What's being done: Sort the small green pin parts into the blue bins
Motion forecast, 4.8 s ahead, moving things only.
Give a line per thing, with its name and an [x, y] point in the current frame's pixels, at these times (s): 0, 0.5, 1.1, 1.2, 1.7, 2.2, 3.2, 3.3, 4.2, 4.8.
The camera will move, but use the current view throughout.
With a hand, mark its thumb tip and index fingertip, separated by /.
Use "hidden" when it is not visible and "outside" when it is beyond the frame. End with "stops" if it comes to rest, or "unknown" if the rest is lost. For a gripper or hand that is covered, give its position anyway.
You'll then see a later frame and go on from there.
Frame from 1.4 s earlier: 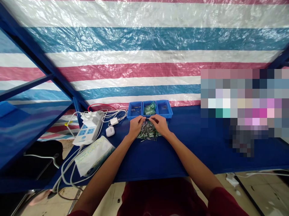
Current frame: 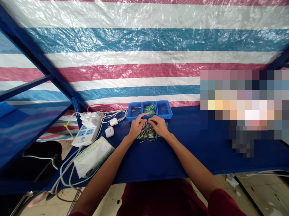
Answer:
small metal pin part: [147, 121] [143, 115] hidden hidden hidden hidden hidden hidden hidden hidden
left hand: [146, 119]/[148, 114] [141, 115]/[143, 114] [142, 118]/[144, 117] [143, 119]/[145, 118] [147, 122]/[148, 122] [145, 119]/[146, 120] [146, 120]/[146, 117] [147, 120]/[146, 118] [143, 117]/[141, 119] [145, 118]/[147, 119]
right hand: [149, 120]/[147, 122] [151, 117]/[150, 123] [156, 123]/[154, 124] [155, 125]/[155, 126] [153, 121]/[152, 122] [150, 119]/[149, 122] [149, 120]/[148, 123] [150, 119]/[149, 121] [153, 116]/[152, 120] [150, 118]/[149, 120]

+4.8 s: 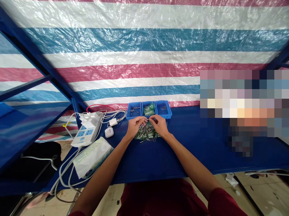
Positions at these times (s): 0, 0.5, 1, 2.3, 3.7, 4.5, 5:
left hand: [144, 118]/[147, 119] [145, 119]/[144, 124] [138, 111]/[138, 108] [142, 119]/[144, 118] [143, 118]/[145, 116] [145, 119]/[145, 114] [145, 120]/[146, 120]

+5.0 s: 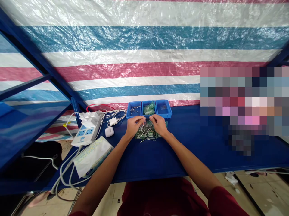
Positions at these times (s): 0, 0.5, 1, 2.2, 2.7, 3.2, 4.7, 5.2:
left hand: [145, 119]/[146, 119] [137, 112]/[137, 109] [141, 118]/[144, 117] [144, 117]/[144, 119] [145, 119]/[146, 116] [145, 119]/[145, 118] [145, 120]/[147, 119] [146, 120]/[145, 121]
right hand: [151, 117]/[150, 122] [153, 116]/[152, 120] [154, 125]/[153, 126] [152, 116]/[152, 122] [152, 116]/[150, 120] [151, 117]/[150, 120] [152, 116]/[151, 120] [148, 119]/[148, 124]

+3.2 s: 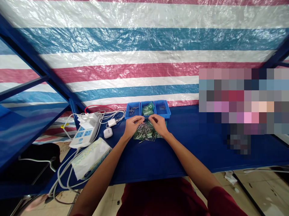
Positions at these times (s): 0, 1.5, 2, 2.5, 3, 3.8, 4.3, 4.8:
left hand: [144, 120]/[144, 119] [144, 121]/[146, 120] [145, 121]/[144, 121] [137, 112]/[138, 108] [143, 120]/[144, 120] [143, 118]/[142, 122] [140, 117]/[139, 119] [143, 119]/[145, 116]
right hand: [149, 118]/[149, 121] [151, 116]/[149, 120] [147, 120]/[147, 124] [151, 120]/[149, 122] [148, 124]/[147, 124] [148, 119]/[147, 121] [151, 116]/[149, 119] [151, 117]/[149, 119]

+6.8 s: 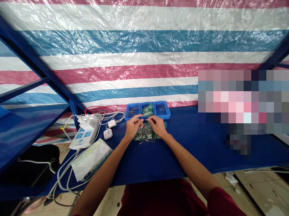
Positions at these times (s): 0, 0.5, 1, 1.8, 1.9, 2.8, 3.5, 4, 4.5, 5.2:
small metal pin part: [145, 119] [145, 119] [145, 117] [146, 120] [147, 121] [145, 117] [141, 115] hidden hidden hidden
left hand: [144, 119]/[144, 117] [142, 118]/[141, 119] [143, 120]/[145, 118] [145, 121]/[144, 118] [145, 121]/[144, 120] [141, 118]/[144, 116] [136, 116]/[138, 114] [140, 119]/[142, 118] [144, 123]/[144, 126] [142, 118]/[141, 118]

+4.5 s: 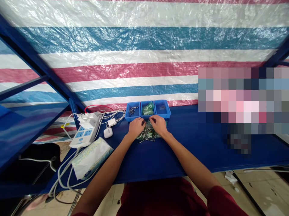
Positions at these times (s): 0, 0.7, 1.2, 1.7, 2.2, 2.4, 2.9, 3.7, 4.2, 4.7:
left hand: [144, 122]/[144, 125] [142, 117]/[142, 117] [143, 118]/[141, 124] [143, 118]/[144, 118] [141, 117]/[139, 127] [143, 118]/[144, 121] [142, 117]/[143, 117] [144, 119]/[143, 117] [139, 116]/[140, 117] [136, 116]/[138, 112]
right hand: [151, 119]/[148, 120] [148, 119]/[147, 119] [148, 118]/[148, 120] [148, 119]/[147, 122] [146, 120]/[146, 122] [148, 119]/[147, 123] [149, 117]/[147, 122] [146, 120]/[144, 121] [148, 117]/[150, 125] [147, 124]/[148, 125]

